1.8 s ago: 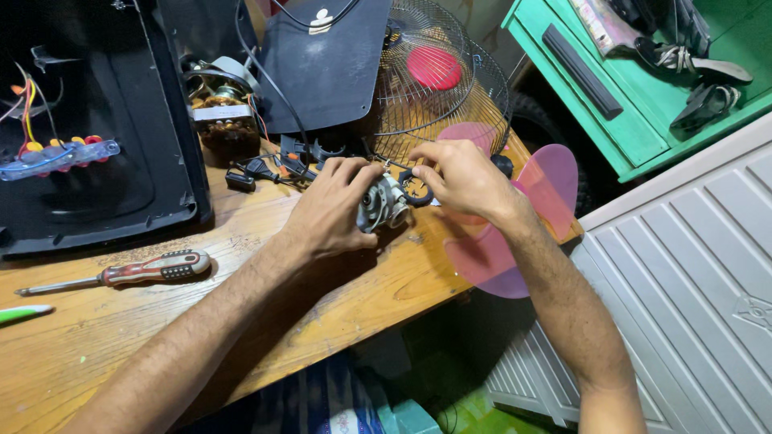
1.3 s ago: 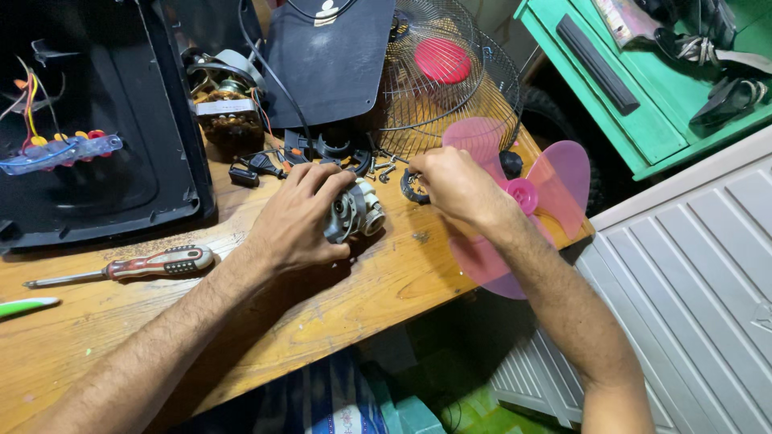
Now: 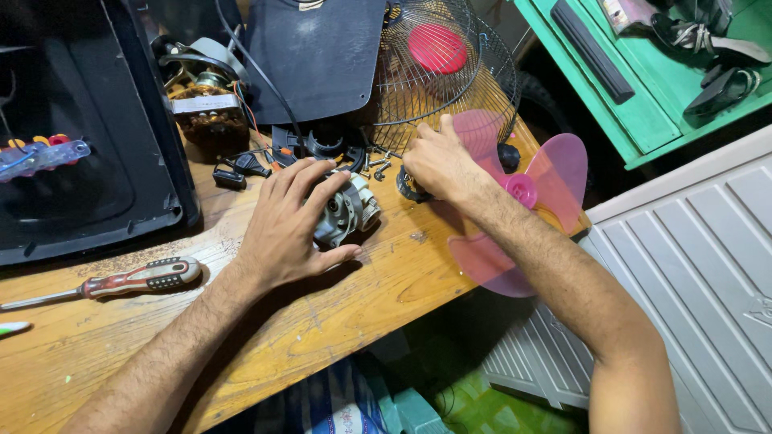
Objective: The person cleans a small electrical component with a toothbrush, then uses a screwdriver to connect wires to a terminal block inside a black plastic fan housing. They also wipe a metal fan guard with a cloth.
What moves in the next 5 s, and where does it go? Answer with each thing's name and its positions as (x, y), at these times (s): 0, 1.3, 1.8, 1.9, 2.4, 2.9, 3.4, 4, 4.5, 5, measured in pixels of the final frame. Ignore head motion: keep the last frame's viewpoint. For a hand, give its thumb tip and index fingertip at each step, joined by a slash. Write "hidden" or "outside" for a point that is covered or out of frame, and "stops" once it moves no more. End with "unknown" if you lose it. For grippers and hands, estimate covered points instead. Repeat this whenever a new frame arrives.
blue switch terminal block with wires: (34, 159) (34, 159) (34, 159) (34, 159) (34, 159) (34, 159) (34, 159) (34, 159) (75, 160) (72, 165)
small metal screw: hidden hidden hidden hidden (414, 174) (390, 188) (284, 217) (177, 223) (168, 158) (135, 167)
left hand: (358, 251)/(343, 172) (362, 254)/(343, 180) (361, 255)/(343, 181) (360, 258)/(341, 181) (358, 259)/(339, 181) (360, 237)/(341, 182) (271, 234)/(248, 218) (152, 245)/(129, 242) (62, 184)/(2, 151) (52, 182)/outside
right hand: (419, 167)/(423, 167) (418, 194)/(423, 189) (424, 180)/(421, 175) (423, 178)/(418, 170) (419, 178)/(412, 167) (397, 197)/(392, 184) (295, 229)/(293, 211) (185, 229)/(188, 217) (170, 160)/(177, 158) (141, 174)/(146, 166)

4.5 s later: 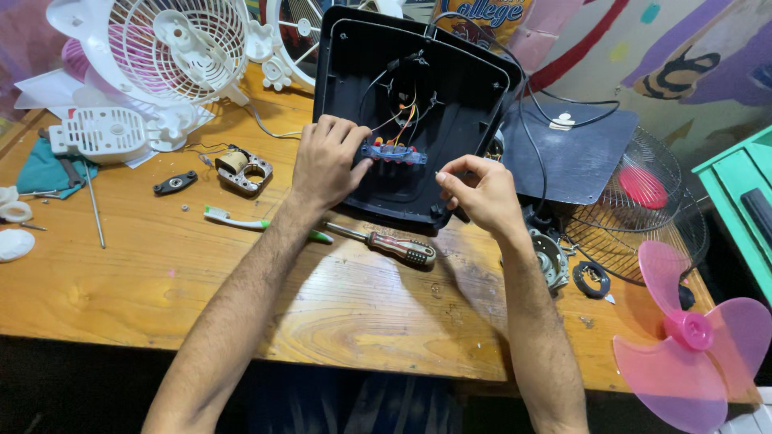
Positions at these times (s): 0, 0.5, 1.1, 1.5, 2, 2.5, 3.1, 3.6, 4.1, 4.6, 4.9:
small metal screw: (438, 175) (413, 171) (412, 169) (412, 170) (411, 168) (436, 159) (427, 163) hidden hidden hidden hidden
left hand: (368, 162)/(367, 133) (366, 159)/(372, 126) (367, 158)/(370, 126) (388, 179)/(392, 161) (362, 154)/(349, 155) (361, 153)/(351, 157) (398, 186)/(403, 161) stops
right hand: (440, 177)/(441, 177) (415, 177)/(418, 174) (414, 175)/(417, 173) (414, 174)/(417, 171) (414, 172)/(416, 171) (440, 163)/(443, 159) (430, 168)/(431, 163) (427, 165)/(430, 161) (425, 162)/(422, 156) (424, 174)/(426, 165) (424, 168)/(426, 161)

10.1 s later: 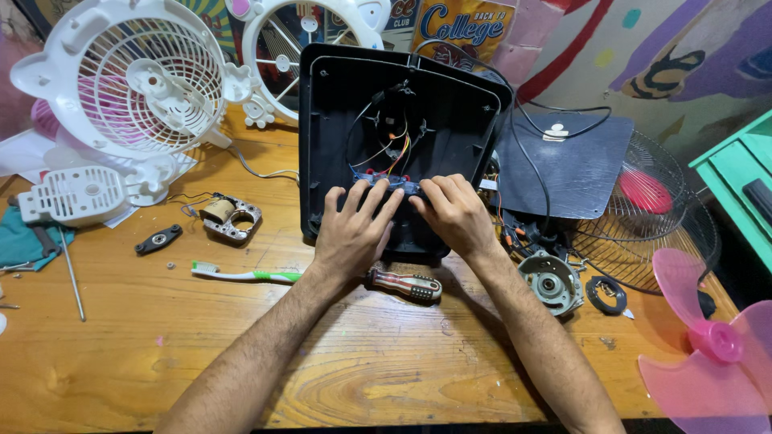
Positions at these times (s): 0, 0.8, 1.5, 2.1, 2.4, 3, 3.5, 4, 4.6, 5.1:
screwdriver with red and white handle: (381, 280) (378, 268) (438, 225) (458, 213) (469, 202) (464, 203) (456, 211) (440, 212) (430, 214) (434, 216)
left hand: (388, 222)/(398, 190) (373, 209)/(373, 193) (386, 211)/(390, 198) (420, 204)/(418, 192) (419, 199)/(414, 180) (414, 185)/(412, 181) (414, 187)/(412, 181) (414, 188)/(411, 182) (417, 195)/(414, 186) (420, 195)/(410, 188)
right hand: (413, 197)/(424, 183) (388, 285)/(382, 256) (445, 243)/(461, 212) (463, 241)/(501, 206) (484, 220)/(523, 192) (471, 227)/(509, 204) (454, 240)/(471, 215) (422, 242)/(433, 219) (423, 241)/(420, 226) (430, 244)/(427, 223)

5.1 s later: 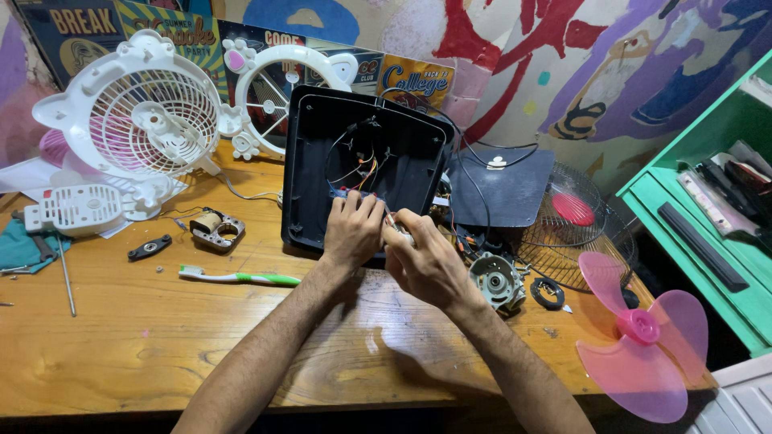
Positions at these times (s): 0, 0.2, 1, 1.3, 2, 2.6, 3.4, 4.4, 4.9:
left hand: (384, 212)/(375, 206) (385, 218)/(375, 211) (374, 241)/(375, 217) (376, 238)/(379, 204) (375, 244)/(378, 203) stops
right hand: (390, 245)/(386, 225) (398, 241)/(393, 222) (388, 242)/(391, 219) (407, 224)/(398, 207) (410, 224)/(395, 207) (399, 226)/(395, 210) (387, 231)/(393, 216) (408, 237)/(406, 211) (387, 228)/(407, 216)

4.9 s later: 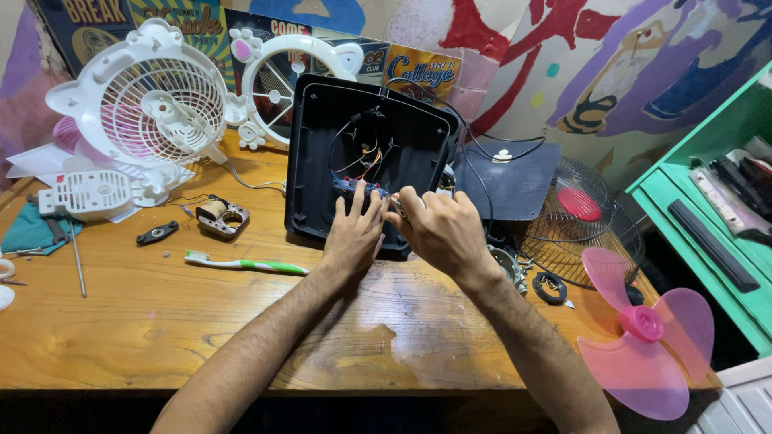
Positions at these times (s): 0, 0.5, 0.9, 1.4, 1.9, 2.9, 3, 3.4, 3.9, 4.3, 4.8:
screwdriver with red and white handle: (397, 203) (402, 205) (393, 202) (388, 204) (387, 205) (402, 203) (406, 203) (408, 224) (380, 266) (378, 271) (382, 266)
left hand: (381, 235)/(383, 195) (381, 235)/(380, 196) (380, 235)/(382, 194) (379, 232)/(379, 194) (380, 235)/(379, 197) (377, 238)/(378, 200) (376, 239)/(373, 203) (351, 228)/(334, 212) (327, 254)/(325, 246) (335, 266)/(329, 259) (341, 261)/(338, 251)
right hand: (389, 216)/(409, 204) (390, 217)/(394, 199) (380, 215)/(408, 209) (392, 218)/(399, 202) (377, 219)/(401, 205) (396, 222)/(416, 203) (405, 222)/(427, 201) (431, 236)/(446, 220) (403, 282)/(416, 266) (398, 287)/(410, 269) (403, 283)/(410, 259)

